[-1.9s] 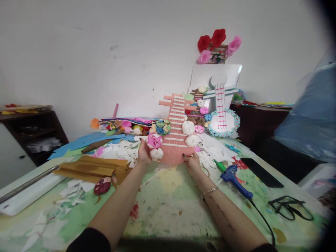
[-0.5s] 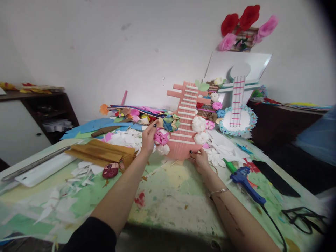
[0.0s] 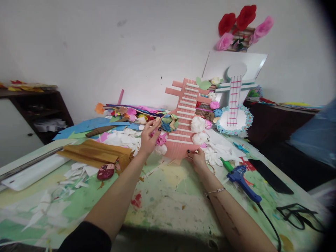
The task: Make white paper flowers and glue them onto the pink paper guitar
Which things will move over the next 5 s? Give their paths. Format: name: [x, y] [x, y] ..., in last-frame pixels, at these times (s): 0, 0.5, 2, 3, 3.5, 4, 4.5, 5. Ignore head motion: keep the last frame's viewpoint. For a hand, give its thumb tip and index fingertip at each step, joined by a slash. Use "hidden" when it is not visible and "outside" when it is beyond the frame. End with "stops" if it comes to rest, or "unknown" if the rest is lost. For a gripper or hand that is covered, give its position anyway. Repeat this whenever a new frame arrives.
pink paper guitar with flowers: [182, 125] [178, 123] [164, 120] [193, 103] [205, 110] [206, 111] stops
left hand: [160, 129]/[162, 120] [168, 133]/[157, 114] [181, 148]/[182, 145] [196, 169]/[202, 172] [194, 170]/[196, 175] [193, 170]/[195, 173] [191, 167]/[199, 166] [189, 170]/[195, 175]
right hand: [187, 152]/[191, 148] [186, 151]/[191, 147] [185, 153]/[187, 146] [201, 125]/[202, 124] [212, 120]/[213, 121] unknown

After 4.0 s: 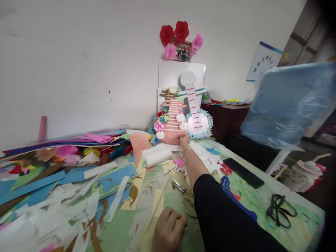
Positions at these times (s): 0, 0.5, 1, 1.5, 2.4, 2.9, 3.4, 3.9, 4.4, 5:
white paper flower cutout: [195, 177] [195, 177] [195, 177] [195, 177] [167, 216] [161, 221] [159, 234] [160, 235] [165, 227] [160, 225]
left hand: [181, 221]/[186, 225] [178, 220]/[188, 214] [177, 226]/[186, 227] [187, 177]/[186, 172] [164, 238]/[170, 239] [148, 237]/[144, 219] [159, 238]/[154, 230] [156, 240]/[154, 229] outside outside/[156, 222]

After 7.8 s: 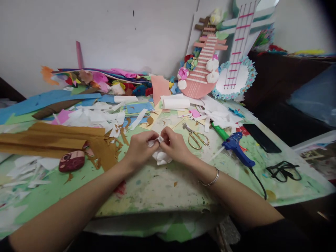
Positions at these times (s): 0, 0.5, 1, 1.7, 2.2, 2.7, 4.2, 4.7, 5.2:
thin wooden stick: [177, 125] [177, 125] [177, 125] [177, 125] [177, 125] [177, 125] [172, 123] [162, 135] [161, 136]
left hand: [157, 142]/[159, 141] [160, 140]/[158, 138] [161, 139]/[158, 137] [160, 143]/[156, 133] [160, 140]/[159, 136] [154, 141]/[154, 143] [161, 146]/[165, 139] [158, 140]/[153, 133] [160, 141]/[157, 136]
right hand: [163, 143]/[162, 140] [164, 141]/[163, 137] [164, 138]/[164, 136] [164, 139]/[164, 139] [165, 139]/[163, 138] [162, 137]/[160, 138] [180, 133]/[176, 132] [174, 135]/[169, 139] [178, 139]/[163, 137]

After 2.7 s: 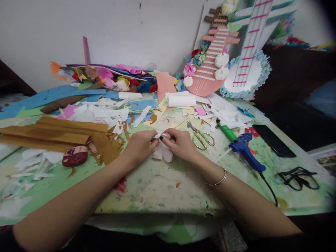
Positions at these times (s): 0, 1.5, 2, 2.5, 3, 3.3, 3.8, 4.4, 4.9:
thin wooden stick: [182, 122] [177, 120] [167, 133] [166, 134] [176, 125] [176, 118] [180, 117] [161, 114] [169, 109]
left hand: [157, 139]/[157, 141] [164, 145]/[169, 137] [161, 139]/[157, 131] [164, 139]/[160, 134] [163, 137]/[160, 136] [163, 136]/[160, 135] [158, 136]/[160, 134] [164, 139]/[161, 137] [162, 138]/[159, 137]
right hand: [166, 135]/[163, 136] [184, 132]/[181, 131] [179, 134]/[173, 137] [182, 138]/[166, 135] [187, 124]/[181, 124] [184, 119]/[181, 123] [183, 124]/[184, 124] [169, 136]/[167, 139] [177, 130]/[170, 131]

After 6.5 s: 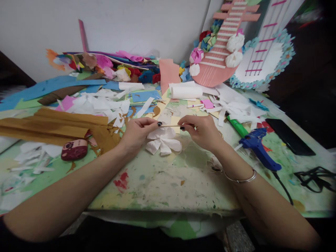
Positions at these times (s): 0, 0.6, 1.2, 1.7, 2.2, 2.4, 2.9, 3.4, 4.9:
thin wooden stick: [171, 125] [171, 125] [170, 127] [167, 127] [171, 127] [175, 124] [167, 124] [167, 123] [162, 122]
left hand: [162, 123]/[159, 124] [162, 124]/[160, 122] [168, 129]/[162, 124] [169, 128]/[164, 126] [167, 126]/[162, 124] [167, 125]/[160, 122] [167, 125]/[161, 119] [165, 124]/[163, 118] [165, 124]/[161, 115]
right hand: [186, 125]/[179, 126] [187, 123]/[180, 124] [177, 127]/[174, 125] [172, 129]/[170, 134] [183, 125]/[182, 130] [198, 125]/[193, 135] [182, 125]/[182, 130] [181, 125]/[179, 129] [182, 128]/[168, 119]

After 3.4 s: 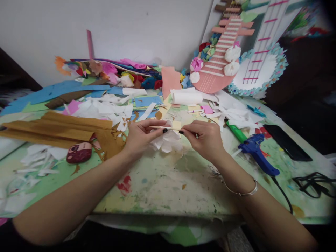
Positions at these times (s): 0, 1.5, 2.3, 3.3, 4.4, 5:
white paper flower cutout: [166, 139] [167, 141] [169, 141] [165, 146] [168, 143] [167, 143]
left hand: [168, 129]/[166, 123] [167, 129]/[164, 121] [169, 135]/[165, 121] [169, 131]/[166, 127] [167, 130]/[165, 127] [167, 133]/[168, 131]
right hand: [183, 130]/[181, 134] [184, 133]/[170, 124] [185, 133]/[170, 124] [185, 134]/[169, 126] [183, 132]/[170, 129] [179, 134]/[171, 126]

